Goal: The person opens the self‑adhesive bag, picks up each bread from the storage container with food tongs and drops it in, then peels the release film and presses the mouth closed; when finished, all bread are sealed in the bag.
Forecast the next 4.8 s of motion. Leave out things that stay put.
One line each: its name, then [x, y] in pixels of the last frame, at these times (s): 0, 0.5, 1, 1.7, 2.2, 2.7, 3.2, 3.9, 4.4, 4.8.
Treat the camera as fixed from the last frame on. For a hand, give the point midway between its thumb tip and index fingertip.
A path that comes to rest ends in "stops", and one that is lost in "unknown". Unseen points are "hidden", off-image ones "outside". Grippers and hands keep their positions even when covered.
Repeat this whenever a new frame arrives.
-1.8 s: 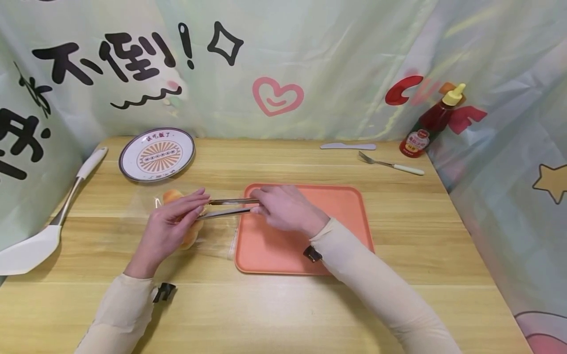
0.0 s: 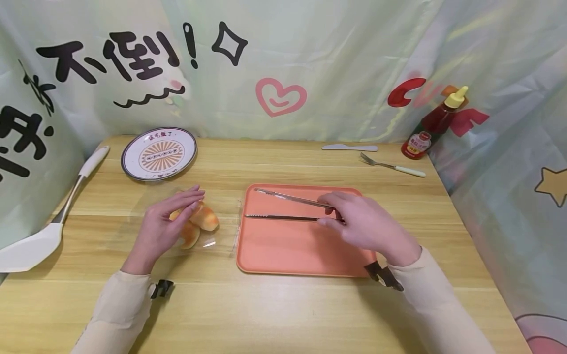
metal food tongs: [310, 210] [333, 209] [357, 211] [389, 216] [416, 218] [427, 227] [427, 234] [424, 243] [424, 249] [424, 250]
right hand: [323, 215] [347, 215] [371, 218] [401, 226] [426, 230] [436, 232] [436, 236] [433, 250] [432, 252] [441, 234]

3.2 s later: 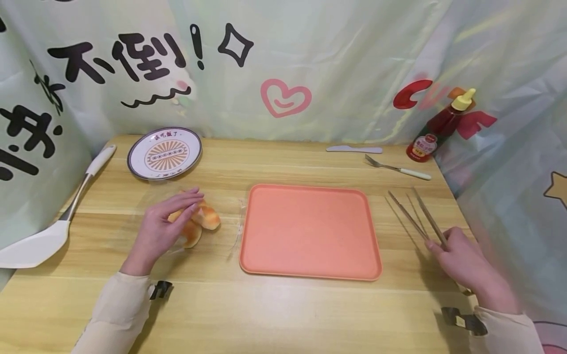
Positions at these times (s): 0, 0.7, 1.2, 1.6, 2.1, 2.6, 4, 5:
metal food tongs: [432, 237] [430, 246] [429, 252] stops
right hand: [442, 240] [438, 253] [437, 256] [447, 237] [388, 208] [317, 217] [213, 274] [205, 249]

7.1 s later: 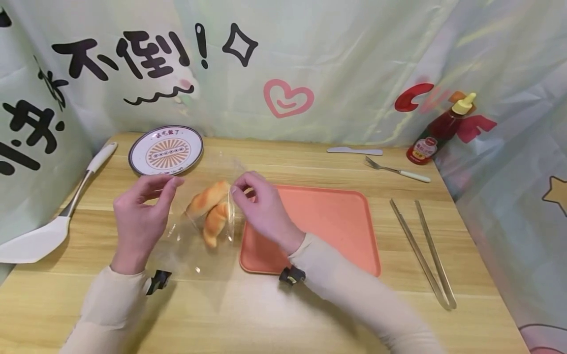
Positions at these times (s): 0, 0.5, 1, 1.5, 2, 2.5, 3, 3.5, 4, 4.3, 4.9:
clear self-adhesive bag with bread: [206, 214] [244, 202] [269, 193] [274, 186] [277, 187] [280, 178] [285, 182] [290, 184] [294, 187] [302, 186] [305, 187]
left hand: [180, 180] [206, 184] [221, 187] [233, 172] [231, 177] [226, 163] [234, 159] [234, 154] [239, 155] [250, 161] [263, 162]
right hand: [236, 192] [263, 167] [288, 158] [304, 160] [319, 163] [346, 159] [352, 169] [357, 170] [366, 168] [377, 167] [373, 167]

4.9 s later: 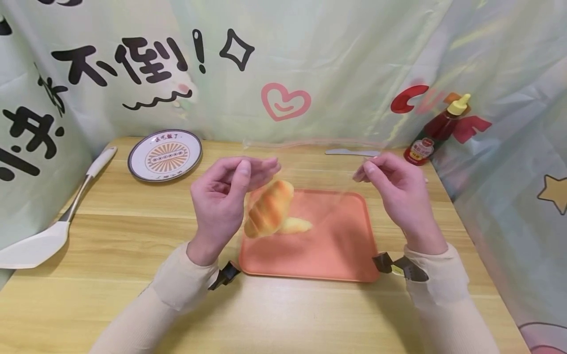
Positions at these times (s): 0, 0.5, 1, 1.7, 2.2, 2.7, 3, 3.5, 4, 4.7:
clear self-adhesive bag with bread: [301, 189] [303, 188] [302, 187] [292, 201] stops
left hand: [259, 164] [260, 157] [259, 154] [268, 158] [268, 162] stops

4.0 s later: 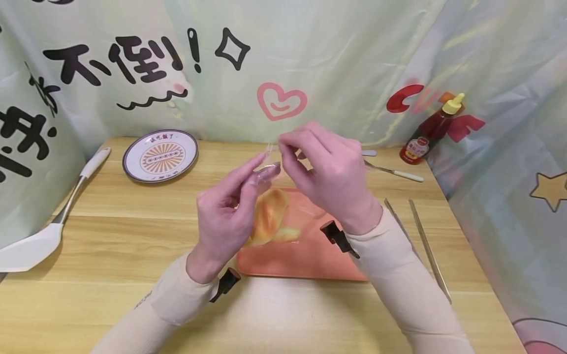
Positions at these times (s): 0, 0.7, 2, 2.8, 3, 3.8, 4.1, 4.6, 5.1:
clear self-adhesive bag with bread: [289, 200] [288, 201] [280, 187] [272, 182] [269, 182] [265, 181] [266, 182] [261, 182] [260, 181]
thin release film strip: hidden hidden [341, 118] [370, 113] [371, 115] [388, 117] [391, 122] [411, 153] [417, 187]
left hand: [264, 164] [266, 165] [235, 161] [218, 155] [216, 154] [211, 153] [212, 153] [207, 150] [203, 148]
right hand: [285, 145] [276, 152] [378, 100] [421, 92] [430, 94] [456, 99] [458, 101] [448, 118] [437, 140]

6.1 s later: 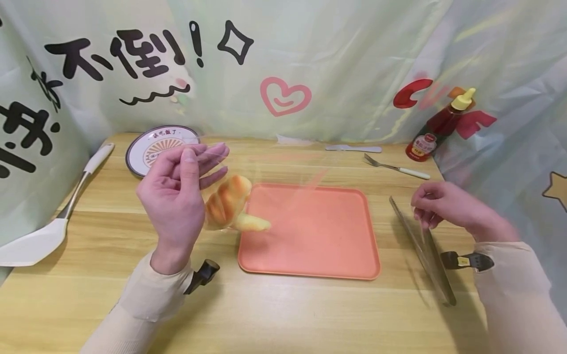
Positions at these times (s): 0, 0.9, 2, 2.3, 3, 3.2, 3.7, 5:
clear self-adhesive bag with bread: [262, 181] [264, 181] [270, 185] [279, 187] [290, 191] [295, 192] [300, 196] [302, 199]
thin release film strip: [423, 244] [399, 270] [404, 280] [404, 280] [404, 280] [404, 280] hidden hidden
left hand: [203, 147] [206, 148] [217, 154] [228, 159] [236, 163] [239, 162] [244, 161] [238, 171]
right hand: [419, 205] [392, 222] [353, 173] [333, 181] [359, 167] [365, 167] [371, 166] [384, 174]

